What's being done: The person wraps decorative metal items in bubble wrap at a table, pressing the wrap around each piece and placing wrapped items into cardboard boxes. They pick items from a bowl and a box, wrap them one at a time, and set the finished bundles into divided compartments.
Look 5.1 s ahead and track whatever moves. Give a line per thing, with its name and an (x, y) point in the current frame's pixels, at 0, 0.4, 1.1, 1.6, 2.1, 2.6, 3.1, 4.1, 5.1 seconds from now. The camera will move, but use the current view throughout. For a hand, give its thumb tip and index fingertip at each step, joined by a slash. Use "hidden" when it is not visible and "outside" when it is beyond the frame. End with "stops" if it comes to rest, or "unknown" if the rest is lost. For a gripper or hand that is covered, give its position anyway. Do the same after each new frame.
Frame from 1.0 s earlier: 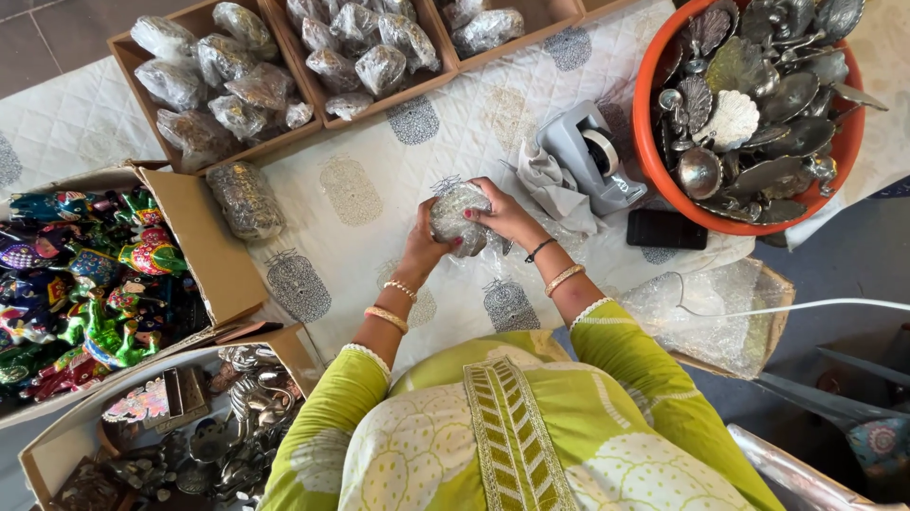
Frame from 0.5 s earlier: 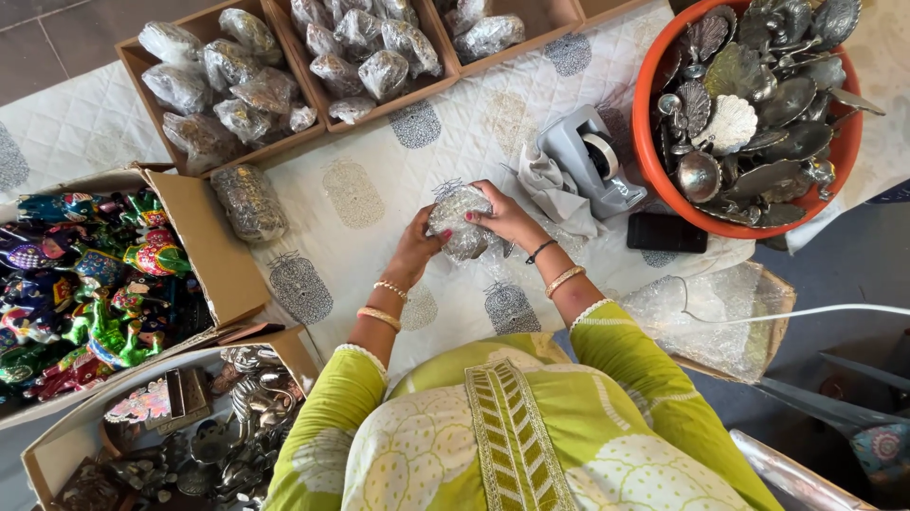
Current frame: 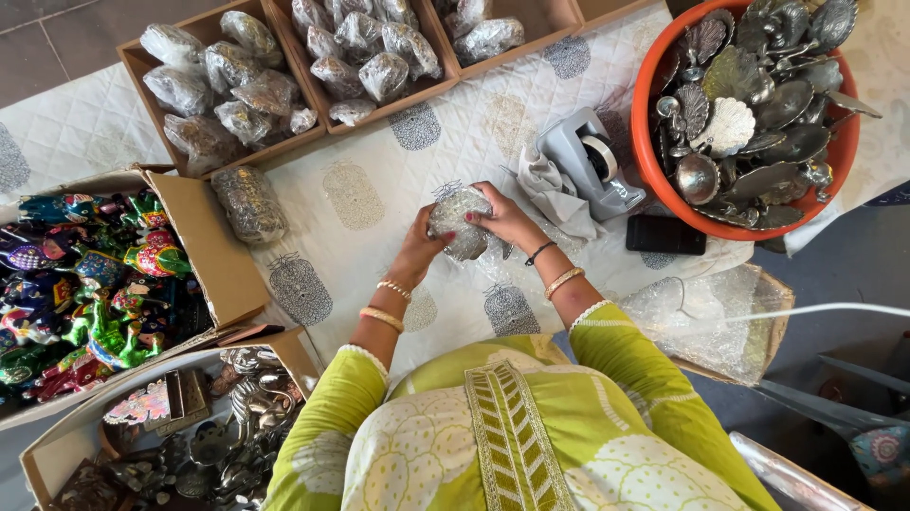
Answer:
silver metal pedestal dish: (461, 223) (461, 222) (461, 220) (461, 223) (463, 221) (462, 222) (467, 222) (481, 218) (483, 228)
left hand: (455, 237)/(442, 208) (457, 241)/(440, 209) (469, 222)/(438, 207) (454, 225)/(442, 210) (450, 220)/(435, 208) (453, 224)/(434, 211) (452, 229)/(435, 212) (468, 217)/(473, 188) (452, 222)/(480, 191)
right hand: (463, 218)/(469, 190) (462, 220)/(467, 191) (470, 224)/(465, 190) (467, 235)/(461, 192) (468, 232)/(462, 192) (470, 228)/(466, 192) (477, 219)/(475, 199) (479, 211)/(480, 196) (481, 284)/(486, 263)

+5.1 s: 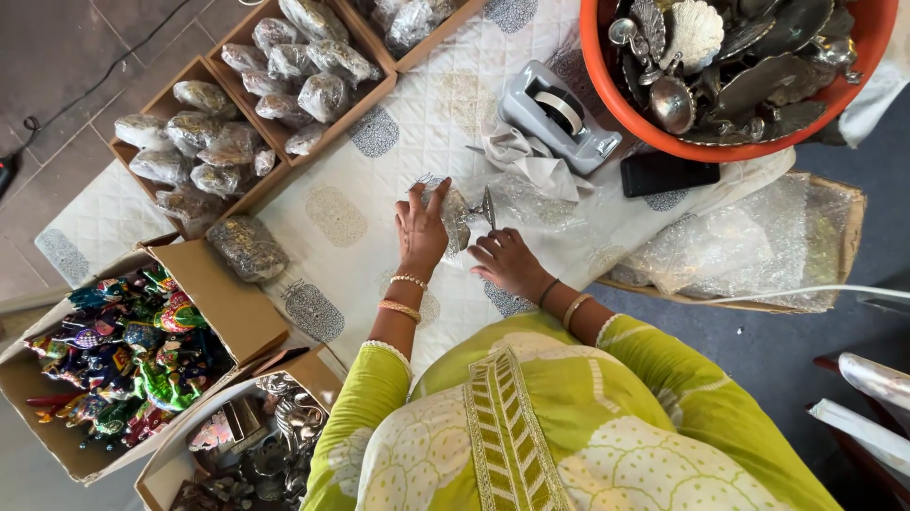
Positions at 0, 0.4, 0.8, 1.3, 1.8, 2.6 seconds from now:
clear bubble wrap sheet: (475, 237) (469, 235) (464, 224) (459, 223) (458, 222) (454, 237)
left hand: (430, 218)/(448, 180) (432, 222)/(446, 180) (431, 219)/(446, 181) (433, 215)/(450, 184) (434, 213)/(449, 185) (450, 234)/(450, 188)
right hand: (472, 272)/(469, 251) (474, 266)/(459, 258) (469, 255)/(458, 246) (463, 255)/(453, 248) (454, 259)/(449, 248) (457, 252)/(455, 198)

